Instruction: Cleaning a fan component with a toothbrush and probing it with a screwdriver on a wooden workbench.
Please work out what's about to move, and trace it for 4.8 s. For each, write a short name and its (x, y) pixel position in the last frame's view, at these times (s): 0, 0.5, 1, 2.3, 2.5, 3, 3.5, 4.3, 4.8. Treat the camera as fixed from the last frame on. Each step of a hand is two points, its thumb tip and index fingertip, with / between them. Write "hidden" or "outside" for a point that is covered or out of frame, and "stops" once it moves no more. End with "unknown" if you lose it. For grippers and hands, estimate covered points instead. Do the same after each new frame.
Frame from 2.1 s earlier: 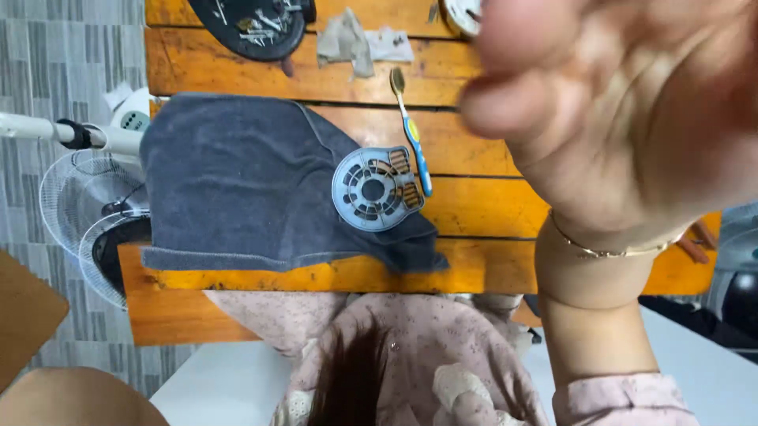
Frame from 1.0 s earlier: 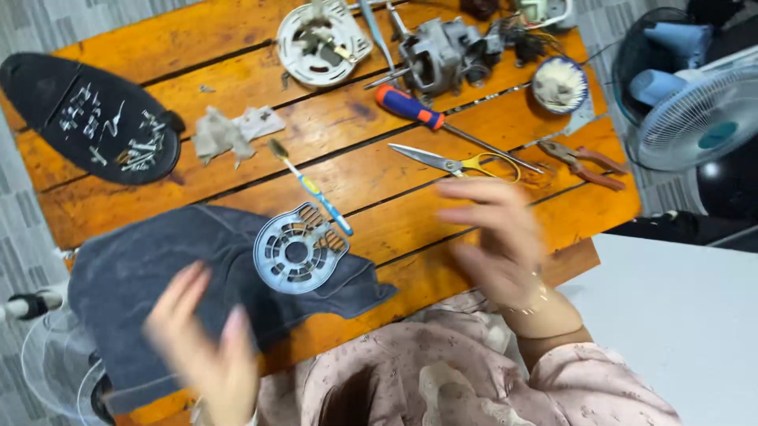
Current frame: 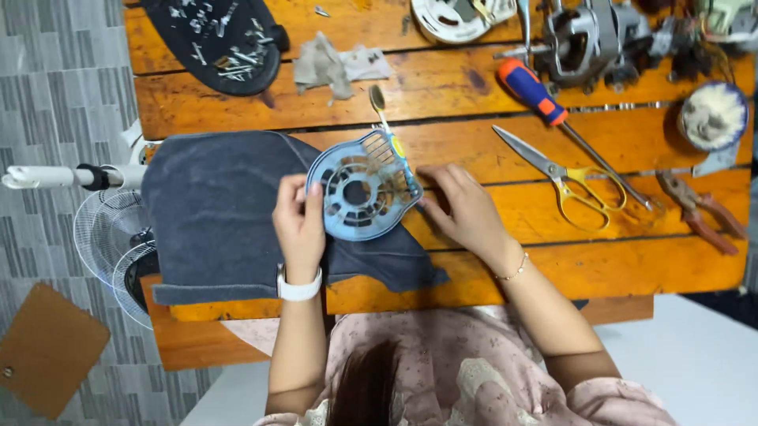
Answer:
light blue slotted fan motor cover: (360, 189) (330, 136) (359, 164) (363, 168) (363, 169) (364, 168) (365, 167) (363, 157) (359, 155)
yellow and blue toothbrush: (397, 144) (397, 144) (452, 137) (429, 169) (412, 200) (447, 188) (451, 183) (436, 182) (441, 173)
left hand: (309, 184)/(307, 181) (311, 167)/(303, 164) (325, 176)/(324, 171) (329, 173)/(326, 163) (329, 173)/(326, 163) (331, 174)/(328, 161) (332, 173)/(328, 159) (344, 143)/(334, 144) (342, 141)/(328, 140)
right hand: (416, 204)/(413, 174) (398, 202)/(410, 162) (457, 181)/(452, 163) (440, 208)/(433, 172) (431, 227)/(423, 195) (459, 221)/(449, 188) (467, 213)/(453, 182) (444, 208)/(438, 175) (452, 201)/(435, 165)

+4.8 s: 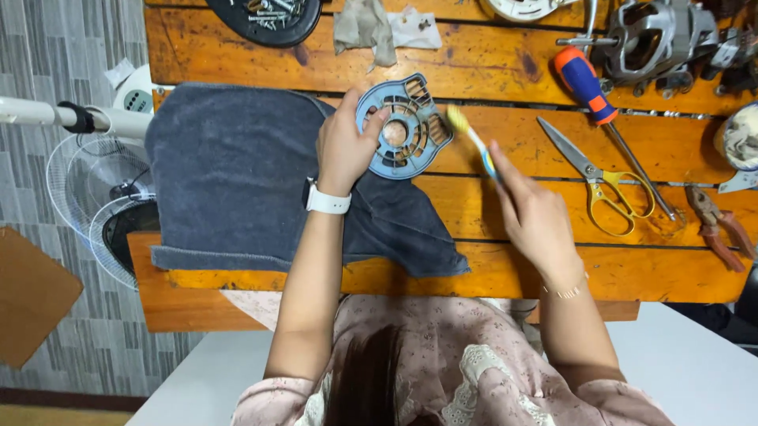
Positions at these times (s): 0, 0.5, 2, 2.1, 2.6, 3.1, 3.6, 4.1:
light blue slotted fan motor cover: (400, 129) (404, 125) (404, 127) (408, 129) (413, 134) (413, 136) stops
yellow and blue toothbrush: (488, 160) (496, 160) (461, 181) (447, 207) (479, 187) (458, 207) (450, 214) (513, 167)
left hand: (387, 111)/(369, 107) (388, 105)/(367, 102) (388, 108)/(368, 95) (388, 109)/(370, 105) (403, 118)/(393, 95) (403, 118)/(391, 105) (407, 122)/(395, 110) (402, 121)/(388, 107)
right hand: (497, 191)/(485, 151) (505, 188)/(500, 148) (483, 217)/(471, 175) (468, 232)/(449, 198) (490, 215)/(476, 181) (477, 234)/(461, 203) (481, 235)/(464, 200) (523, 192)/(535, 156)

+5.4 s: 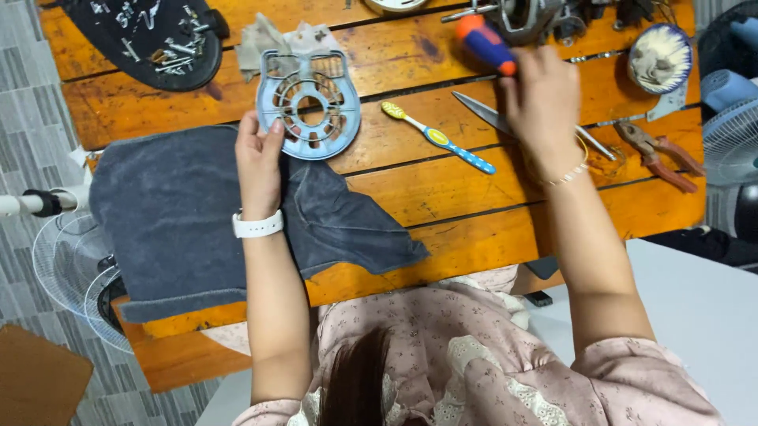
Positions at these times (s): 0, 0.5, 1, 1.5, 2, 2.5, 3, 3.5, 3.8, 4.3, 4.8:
light blue slotted fan motor cover: (308, 105) (333, 145) (336, 147) (332, 149) (333, 151) (332, 146) (337, 148) (336, 149) (338, 151) (342, 157) (337, 149)
blue and orange screwdriver: (513, 73) (499, 142) (483, 223) (414, 251) (413, 252) (419, 220) (421, 223) (426, 231) (424, 228) (397, 220) (417, 231)
left hand: (279, 120)/(276, 117) (298, 133)/(299, 136) (304, 133)/(308, 126) (300, 132)/(305, 127) (299, 134)/(305, 130) (297, 131)/(305, 123) (299, 132)/(303, 124) (301, 128)/(306, 120) (304, 128)/(308, 118) (313, 133)/(316, 122) (304, 129)/(307, 130)
right hand: (506, 86)/(511, 54) (592, 134)/(590, 129) (500, 229)/(477, 207) (408, 258)/(407, 229) (405, 264)/(404, 241) (416, 231)/(403, 215) (414, 243)/(404, 222) (416, 239)/(411, 226) (414, 229)/(410, 222) (391, 226)/(387, 217) (412, 236)/(407, 228)

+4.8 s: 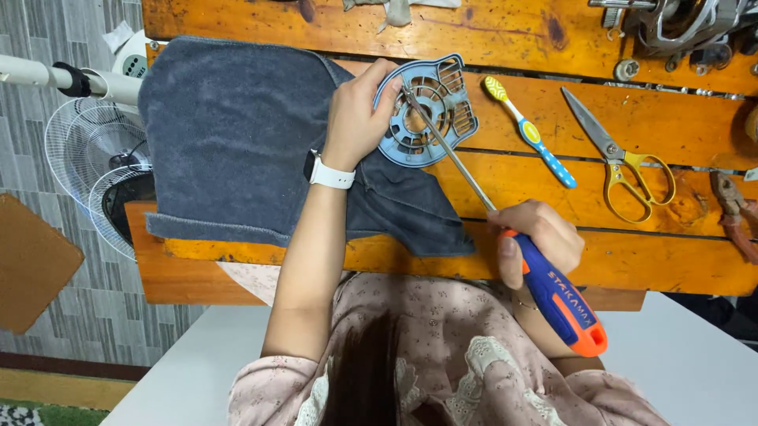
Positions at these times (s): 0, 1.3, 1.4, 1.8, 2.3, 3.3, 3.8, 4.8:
blue and orange screwdriver: (505, 228) (589, 209) (582, 209) (544, 227) (535, 243) (532, 239) (544, 236) (514, 257)
left hand: (398, 80)/(397, 82) (421, 95)/(400, 79) stops
right hand: (509, 234)/(493, 222) (614, 205)/(574, 200) (607, 202)/(566, 199) (501, 148)/(500, 162) (508, 157)/(500, 168) (489, 164)/(487, 176) (515, 157)/(508, 175) (484, 176)/(480, 186)

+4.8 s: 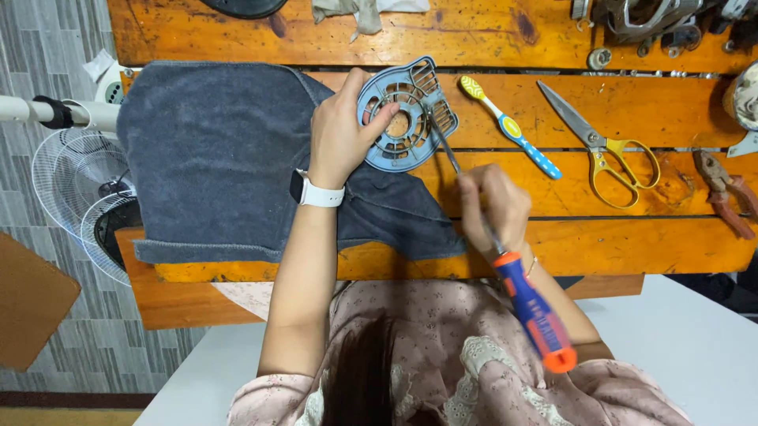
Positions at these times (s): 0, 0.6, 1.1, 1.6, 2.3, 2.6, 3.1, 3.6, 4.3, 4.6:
blue and orange screwdriver: (502, 254) (509, 246) (567, 209) (551, 221) (520, 254) (505, 258) (494, 275) (498, 259) (511, 251) (526, 246)
right hand: (466, 176)/(463, 186) (473, 174)/(470, 183) (509, 147)/(504, 162) (507, 157)/(500, 171) (481, 182)/(476, 189) (468, 185)/(466, 193) (462, 196)/(457, 203) (475, 180)/(469, 187) (470, 176)/(467, 187) (484, 169)/(477, 189)

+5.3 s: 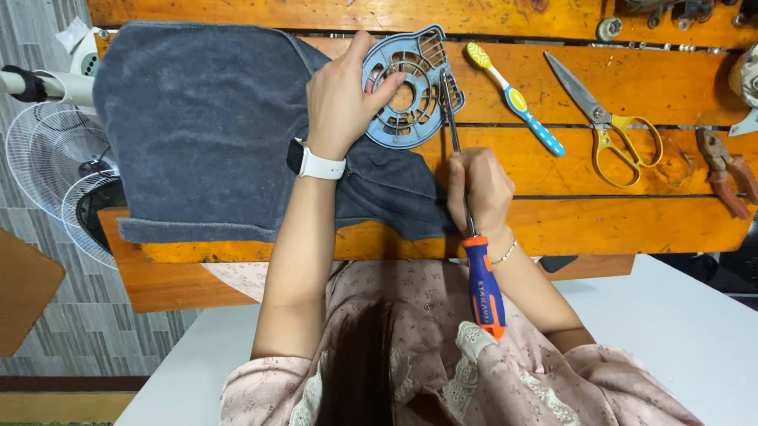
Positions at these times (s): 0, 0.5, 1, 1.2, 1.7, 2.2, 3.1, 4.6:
light blue slotted fan motor cover: (410, 90) (408, 90) (408, 90) (410, 89) (410, 89) (409, 88) (410, 89) (428, 169)
blue and orange screwdriver: (474, 237) (478, 242) (516, 225) (534, 223) (520, 225) (543, 221) (513, 220) (558, 283)
left hand: (404, 72)/(375, 55) (401, 72)/(370, 58) (401, 72)/(370, 58) (402, 70)/(372, 53) (404, 71)/(376, 55) (403, 72)/(373, 55) (403, 71)/(373, 56) (414, 197)/(373, 145)
right hand: (460, 165)/(457, 173) (455, 165)/(455, 175) (486, 146)/(470, 165) (504, 143)/(492, 161) (494, 144)/(484, 159) (510, 142)/(505, 163) (488, 144)/(486, 154) (492, 239)/(493, 232)

